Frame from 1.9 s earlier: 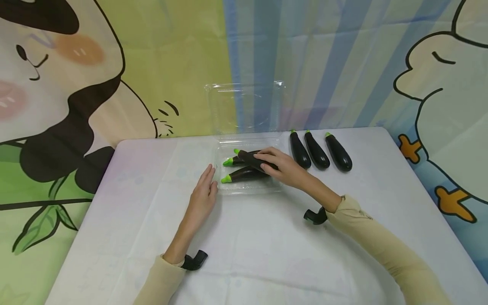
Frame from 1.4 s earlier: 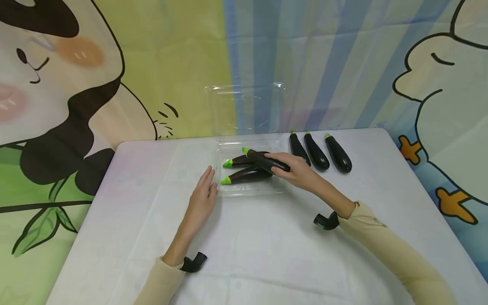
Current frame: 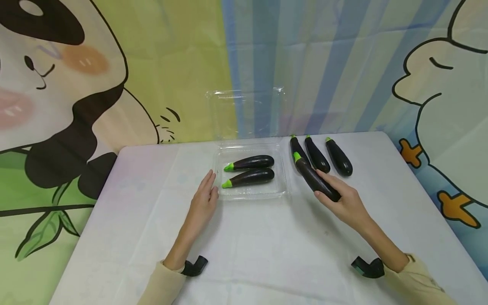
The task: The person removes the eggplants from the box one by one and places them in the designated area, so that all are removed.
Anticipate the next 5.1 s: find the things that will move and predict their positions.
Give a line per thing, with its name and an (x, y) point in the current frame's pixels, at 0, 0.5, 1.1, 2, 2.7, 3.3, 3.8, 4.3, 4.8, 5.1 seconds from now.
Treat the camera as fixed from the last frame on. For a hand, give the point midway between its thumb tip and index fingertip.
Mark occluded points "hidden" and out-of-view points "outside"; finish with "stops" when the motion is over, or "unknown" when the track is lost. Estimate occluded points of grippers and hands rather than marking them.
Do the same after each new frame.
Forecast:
dark eggplant with green stem: (316, 180) (322, 189) (322, 195) (313, 204) (306, 201) (302, 199) (304, 199) (306, 199) stops
right hand: (316, 183) (322, 190) (324, 198) (314, 205) (306, 200) (303, 199) (304, 199) (307, 199) (310, 198) (310, 194)

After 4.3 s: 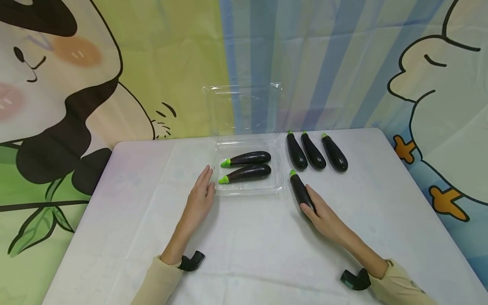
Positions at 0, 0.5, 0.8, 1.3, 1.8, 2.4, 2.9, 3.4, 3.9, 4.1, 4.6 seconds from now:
right hand: (303, 195) (306, 194) (306, 190) (286, 190) (264, 185) (252, 175) (246, 173) (243, 178) (240, 179) (241, 177) (249, 174)

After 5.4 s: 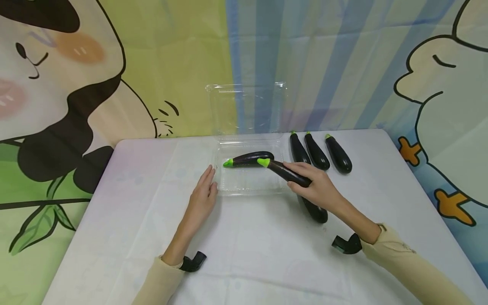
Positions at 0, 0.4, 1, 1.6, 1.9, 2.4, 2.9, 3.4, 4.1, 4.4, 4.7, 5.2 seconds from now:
dark eggplant with green stem: (285, 172) (303, 175) (321, 180) (327, 180) (329, 180) (332, 176) (335, 177) (332, 179) (334, 181) (334, 181) (336, 186) (334, 191)
right hand: (286, 174) (302, 176) (321, 181) (329, 181) (333, 178) (337, 174) (339, 176) (333, 181) (339, 178) (338, 180) (334, 187) (333, 192)

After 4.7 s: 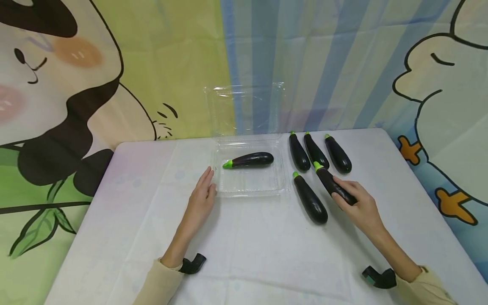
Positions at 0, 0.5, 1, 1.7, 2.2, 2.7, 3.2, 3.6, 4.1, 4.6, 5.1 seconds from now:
dark eggplant with green stem: (335, 186) (334, 191) (328, 190) (325, 189) (325, 188) (327, 189) (330, 200) stops
right hand: (333, 187) (332, 193) (329, 189) (325, 188) (324, 187) (324, 186) (333, 178) (312, 179) (282, 181) (263, 175) (245, 168)

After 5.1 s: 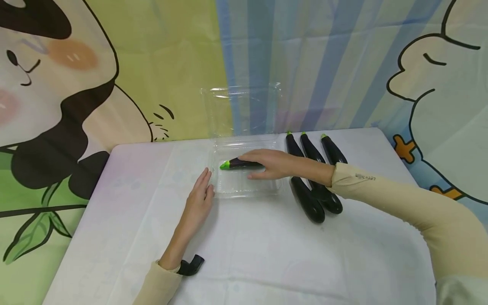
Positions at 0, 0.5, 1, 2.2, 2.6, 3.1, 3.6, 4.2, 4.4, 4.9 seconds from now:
dark eggplant with green stem: (246, 162) (246, 163) (246, 164) (241, 163) (245, 160) (267, 166) (297, 170) (306, 182) stops
right hand: (242, 169) (241, 166) (243, 166) (235, 165) (241, 161) (268, 165) (300, 169) (311, 180) stops

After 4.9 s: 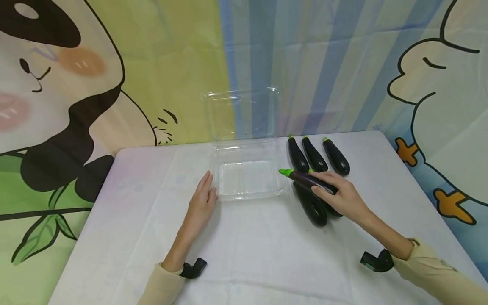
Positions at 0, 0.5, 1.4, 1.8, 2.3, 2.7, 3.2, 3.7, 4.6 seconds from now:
dark eggplant with green stem: (310, 181) (314, 179) (322, 178) (330, 180) (336, 181) (340, 181) (347, 185) (347, 190) (342, 187)
right hand: (311, 181) (316, 181) (324, 181) (330, 181) (340, 180) (340, 183) (348, 185) (346, 190) (342, 186)

